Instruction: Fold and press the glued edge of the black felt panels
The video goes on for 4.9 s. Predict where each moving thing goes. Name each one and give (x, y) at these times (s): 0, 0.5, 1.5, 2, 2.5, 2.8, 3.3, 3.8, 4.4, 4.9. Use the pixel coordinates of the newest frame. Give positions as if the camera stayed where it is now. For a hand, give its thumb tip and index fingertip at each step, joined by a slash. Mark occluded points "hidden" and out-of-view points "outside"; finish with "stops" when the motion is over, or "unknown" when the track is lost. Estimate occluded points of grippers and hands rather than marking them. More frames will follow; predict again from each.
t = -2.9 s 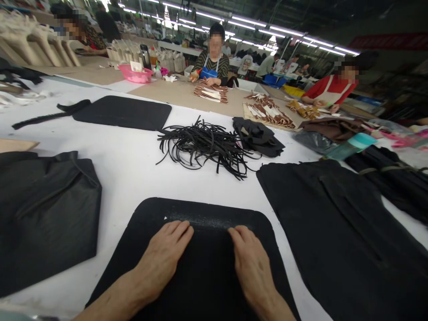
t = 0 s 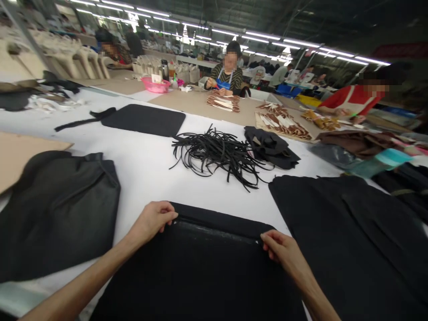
left hand: (177, 214)/(174, 218) (172, 217)/(171, 221) (172, 214)/(172, 216) (168, 229)/(185, 220) (178, 235)/(205, 222) (181, 233)/(204, 222) (182, 232)/(204, 221) (157, 234)/(176, 221) (159, 226)/(173, 216) (205, 268)/(220, 255)
right hand: (260, 234)/(263, 246) (258, 235)/(263, 246) (258, 234)/(263, 245) (260, 236)/(263, 245) (262, 236)/(265, 241) (229, 239)/(219, 227) (218, 242)/(208, 224) (262, 249)/(250, 235) (263, 238)/(254, 235) (223, 222)/(226, 222)

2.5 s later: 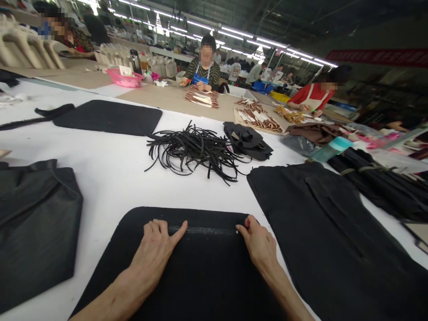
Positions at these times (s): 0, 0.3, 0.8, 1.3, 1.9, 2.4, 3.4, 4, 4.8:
black felt panel with slit: (191, 272) (191, 272) (191, 272) (191, 272) (191, 272) (188, 270) (185, 274) (186, 276) (186, 282)
left hand: (158, 240)/(187, 222) (161, 237)/(186, 221) (162, 236)/(186, 221) (133, 243)/(156, 226) (135, 234)/(152, 221) (189, 268)/(203, 252) (218, 241)/(222, 244) (212, 244)/(216, 246) (168, 237)/(174, 240)
right hand: (243, 226)/(246, 230) (211, 235)/(201, 224) (201, 239)/(190, 223) (243, 238)/(232, 227) (244, 228)/(236, 226) (206, 218)/(208, 219) (218, 214)/(222, 211) (233, 241)/(221, 237) (196, 240)/(190, 240)

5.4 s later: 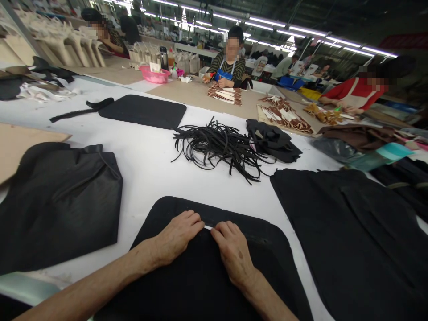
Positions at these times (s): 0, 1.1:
black felt panel with slit: (204, 267) (210, 274)
left hand: (195, 231)/(202, 232) (195, 244)/(210, 232)
right hand: (216, 235)/(212, 236) (241, 248)/(231, 240)

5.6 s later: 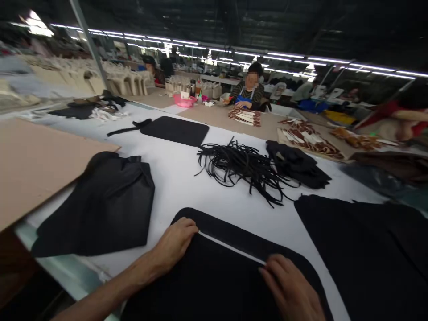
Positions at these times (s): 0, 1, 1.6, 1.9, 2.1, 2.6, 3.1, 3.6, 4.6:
black felt panel with slit: (217, 279) (219, 280) (220, 279) (223, 281) (222, 281) (222, 279) (223, 283) (225, 285) (215, 280)
left hand: (191, 232)/(200, 237) (205, 230)/(205, 236) (204, 228)/(206, 232) (205, 227)/(205, 232) (206, 225)/(205, 231) (205, 223)/(205, 229) (208, 241)/(223, 236) (208, 242)/(222, 235) (205, 241)/(215, 235)
right hand: (262, 270)/(261, 274) (219, 233)/(216, 238) (238, 241)/(234, 246) (248, 245)/(245, 251) (248, 245)/(245, 251) (248, 244)/(247, 249) (251, 243)/(246, 246) (254, 245)/(250, 249) (237, 235)/(233, 238)

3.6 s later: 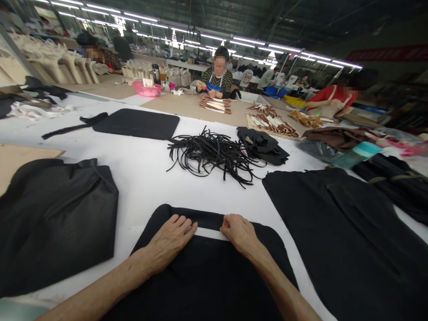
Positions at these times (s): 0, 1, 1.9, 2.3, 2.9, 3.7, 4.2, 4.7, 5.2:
black felt panel with slit: (204, 270) (194, 269) (195, 266) (196, 267) (194, 265) (194, 265) (195, 266) (195, 267) (193, 263)
left hand: (184, 236)/(199, 225) (181, 236)/(192, 227) (184, 240)/(201, 224) (193, 238)/(213, 225) (210, 240)/(221, 228) (218, 238)/(236, 229) (207, 239)/(221, 226) (194, 238)/(205, 226) (201, 246)/(210, 225)
right hand: (229, 226)/(225, 230) (212, 221)/(210, 225) (223, 226)/(223, 229) (234, 230)/(234, 231) (240, 233)/(239, 231) (247, 229)/(247, 230) (250, 231)/(250, 233) (257, 227)/(252, 230) (222, 224)/(224, 228)

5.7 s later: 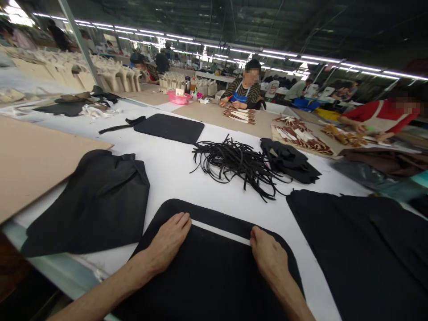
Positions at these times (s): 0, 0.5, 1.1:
left hand: (179, 233)/(193, 220) (215, 264)/(222, 241) (189, 254)/(193, 236)
right hand: (257, 238)/(253, 241) (236, 254)/(222, 236) (204, 228)/(201, 233)

